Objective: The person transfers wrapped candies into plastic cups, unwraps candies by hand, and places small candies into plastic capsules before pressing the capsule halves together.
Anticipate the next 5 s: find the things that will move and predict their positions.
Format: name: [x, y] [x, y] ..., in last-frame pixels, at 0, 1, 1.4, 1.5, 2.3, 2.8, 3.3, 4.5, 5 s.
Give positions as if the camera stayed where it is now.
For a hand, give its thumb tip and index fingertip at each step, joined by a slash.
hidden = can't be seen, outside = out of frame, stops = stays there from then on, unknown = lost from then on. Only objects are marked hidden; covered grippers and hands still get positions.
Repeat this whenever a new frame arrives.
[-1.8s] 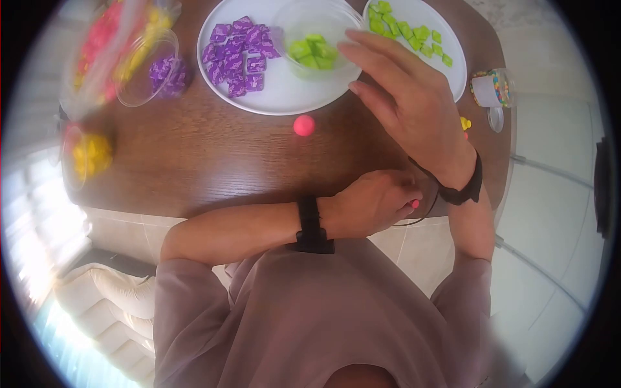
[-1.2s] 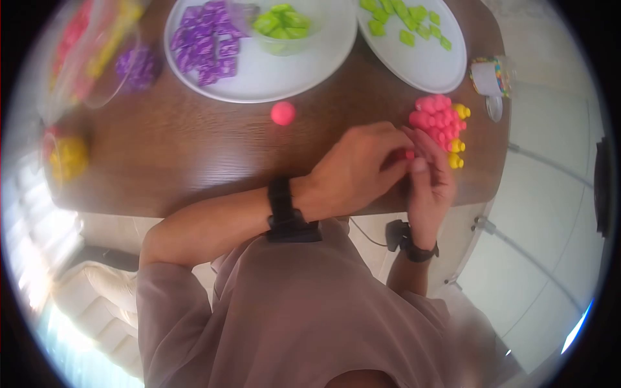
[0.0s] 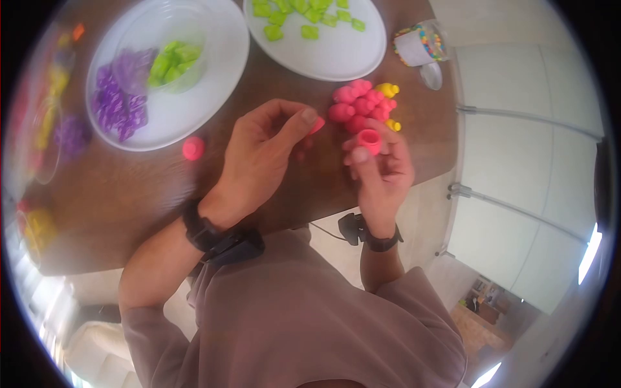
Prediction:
pink bottle-shaped plastic capsule: [369, 142] [452, 68] [336, 137] [336, 133] [329, 141] [298, 127] [217, 143] stops
pink bottle-shaped plastic capsule: [341, 113] [341, 113] [341, 113] [341, 113] [341, 113] [341, 113] [341, 113] [311, 141] [318, 149]
left hand: [310, 113]/[316, 118] [319, 123]/[318, 128] [318, 123]/[324, 124] [315, 121]/[323, 122] [323, 140]/[323, 132] [344, 220]/[337, 198] [342, 251]/[328, 236] [316, 149]/[313, 128] [318, 124]/[318, 132]
right hand: [354, 148]/[366, 118] [442, 69]/[448, 63] [329, 150]/[338, 118] [324, 148]/[336, 116] [316, 149]/[324, 119] [294, 135]/[293, 111] [250, 151]/[230, 120] [321, 153]/[317, 131] [312, 162]/[320, 133]

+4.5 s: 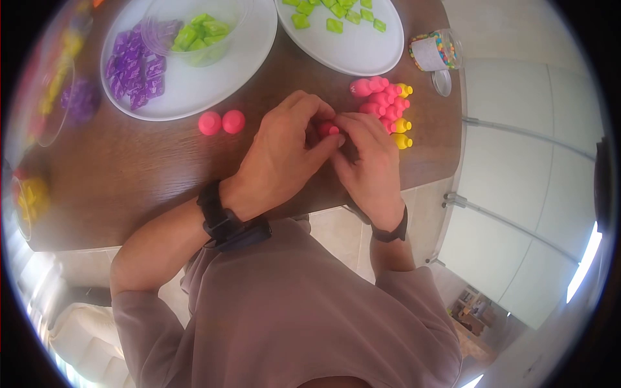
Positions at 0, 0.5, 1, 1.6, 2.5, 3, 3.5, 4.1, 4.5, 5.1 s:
pink bottle-shaped plastic capsule: [328, 129] [335, 138] [459, 99] [467, 84] [336, 126] [337, 133] [336, 125] [258, 96] [263, 94] [251, 105]
left hand: [332, 137]/[331, 117] [339, 112]/[336, 120] [339, 107]/[335, 117] [339, 111]/[336, 119] [340, 133]/[336, 123] [338, 141]/[335, 129] [340, 141]/[330, 130] [332, 232]/[316, 224] [334, 225]/[318, 220] [328, 233]/[314, 225]
right hand: [336, 142]/[335, 120] [325, 151]/[337, 122] [451, 100]/[460, 90] [458, 83]/[479, 67] [323, 141]/[336, 105] [326, 143]/[337, 110] [329, 139]/[339, 108] [298, 142]/[298, 90] [278, 117]/[272, 76] [259, 127]/[245, 93]

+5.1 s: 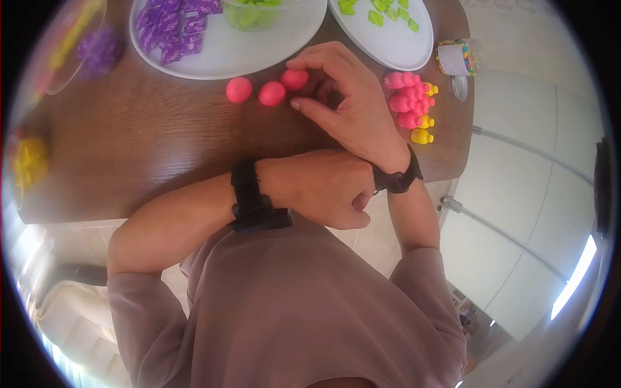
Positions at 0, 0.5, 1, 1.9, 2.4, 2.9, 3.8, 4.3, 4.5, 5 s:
pink bottle-shaped plastic capsule: [395, 81] [394, 80] [365, 75] [345, 78] [368, 88] [410, 91] [469, 101] [495, 83] [493, 85] [372, 114]
left hand: [355, 216]/[339, 208] [360, 218]/[343, 209] [364, 215]/[343, 205] [376, 206]/[356, 198] [394, 135]/[384, 120] [370, 119]/[362, 110] [373, 86]/[362, 95] [377, 90]/[365, 99] [377, 89]/[365, 100] [375, 96]/[366, 100]
right hand: [301, 101]/[295, 64] [403, 84]/[409, 70] [361, 104]/[360, 92] [352, 89]/[348, 63] [368, 113]/[366, 84] [358, 133]/[363, 110] [455, 101]/[461, 90] [480, 77]/[483, 77] [478, 81]/[483, 78] [356, 126]/[367, 98]

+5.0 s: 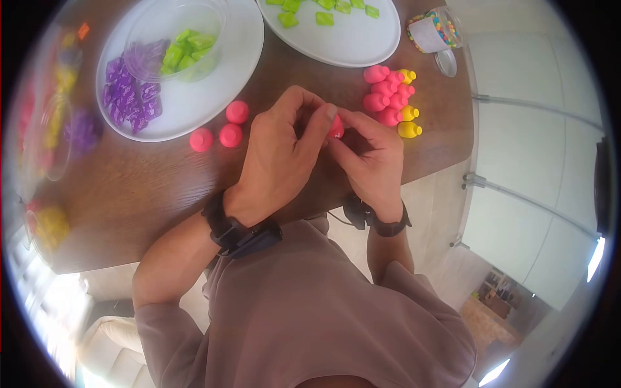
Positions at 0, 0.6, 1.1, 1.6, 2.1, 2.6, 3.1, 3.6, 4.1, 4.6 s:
pink bottle-shaped plastic capsule: [336, 126] [338, 110] [279, 101] [253, 95] stops
pink bottle-shaped plastic capsule: [375, 101] [375, 101] [375, 101] [375, 101] [368, 100] [327, 136] [348, 148] [359, 143] [488, 54] [473, 60]
left hand: [330, 109]/[325, 115] [339, 125]/[318, 116] [366, 215]/[323, 216] [366, 208]/[321, 210] [364, 191]/[324, 194] [340, 133]/[321, 121] [337, 130]/[326, 135] [321, 97]/[325, 125] [326, 104]/[325, 132] [326, 103]/[327, 129]
right hand: [325, 142]/[328, 110] [328, 127]/[331, 98] [296, 129]/[291, 91] [297, 134]/[281, 105] [382, 107]/[382, 90] [334, 142]/[331, 113] [337, 157]/[332, 124] [337, 152]/[348, 108] [478, 41]/[485, 38] [461, 54]/[468, 42]

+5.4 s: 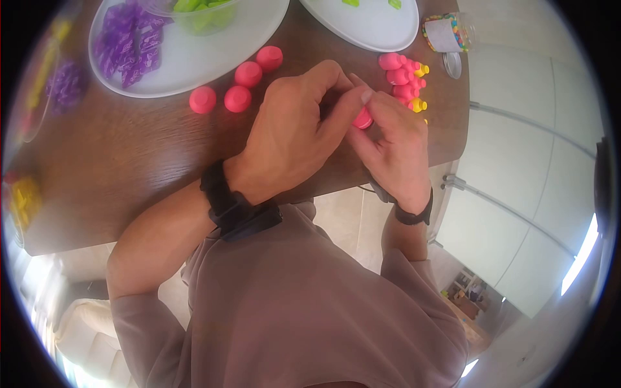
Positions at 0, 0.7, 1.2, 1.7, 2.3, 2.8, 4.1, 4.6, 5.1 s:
pink bottle-shaped plastic capsule: [362, 117] [375, 83] [283, 90] [277, 82] stops
pink bottle-shaped plastic capsule: [390, 61] [390, 61] [390, 61] [391, 62] [376, 88] [361, 116] [315, 92] [492, 46] [488, 49]
left hand: [361, 94]/[348, 103] [372, 119]/[356, 115] [361, 223]/[342, 208] [364, 221]/[340, 205] [354, 117]/[347, 100] [356, 100]/[345, 102] [375, 204]/[351, 202] stops
right hand: [345, 122]/[353, 91] [356, 97]/[366, 61] [285, 105]/[278, 74] [399, 66]/[407, 53] [346, 109]/[337, 79] [352, 124]/[361, 101] [319, 108]/[315, 79] [489, 47]/[488, 40] [480, 45]/[487, 43]

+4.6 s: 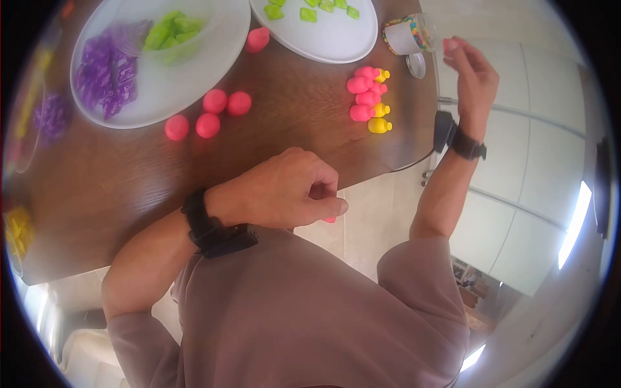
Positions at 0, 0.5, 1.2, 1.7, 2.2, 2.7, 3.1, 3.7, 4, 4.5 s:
pink bottle-shaped plastic capsule: [257, 40] [257, 40] [257, 40] [257, 40] [257, 40] [257, 40] [258, 50] [242, 76] stops
pink bottle-shaped plastic capsule: [449, 46] [447, 48] [363, 142] [353, 144] [334, 71] [240, 85] [237, 98] stops
pink bottle-shaped plastic capsule: [360, 113] [360, 113] [360, 113] [360, 113] [360, 113] [360, 113] [360, 113] [360, 113] [360, 113] [333, 131]
left hand: [345, 208]/[323, 211] [348, 208]/[327, 210] [356, 132]/[351, 143] [347, 133]/[337, 140] [352, 192]/[335, 188] [341, 223]/[320, 216] [340, 223]/[318, 218] [336, 219]/[313, 218] [333, 219]/[310, 219] [341, 160]/[327, 152]
right hand: [450, 45]/[449, 38] [443, 44]/[450, 41] [361, 150]/[369, 135] [348, 153]/[358, 131] [322, 86]/[327, 56] [264, 90]/[249, 63] [280, 65]/[265, 31] [364, 97]/[360, 70] [377, 125]/[378, 107] [331, 145]/[329, 120]

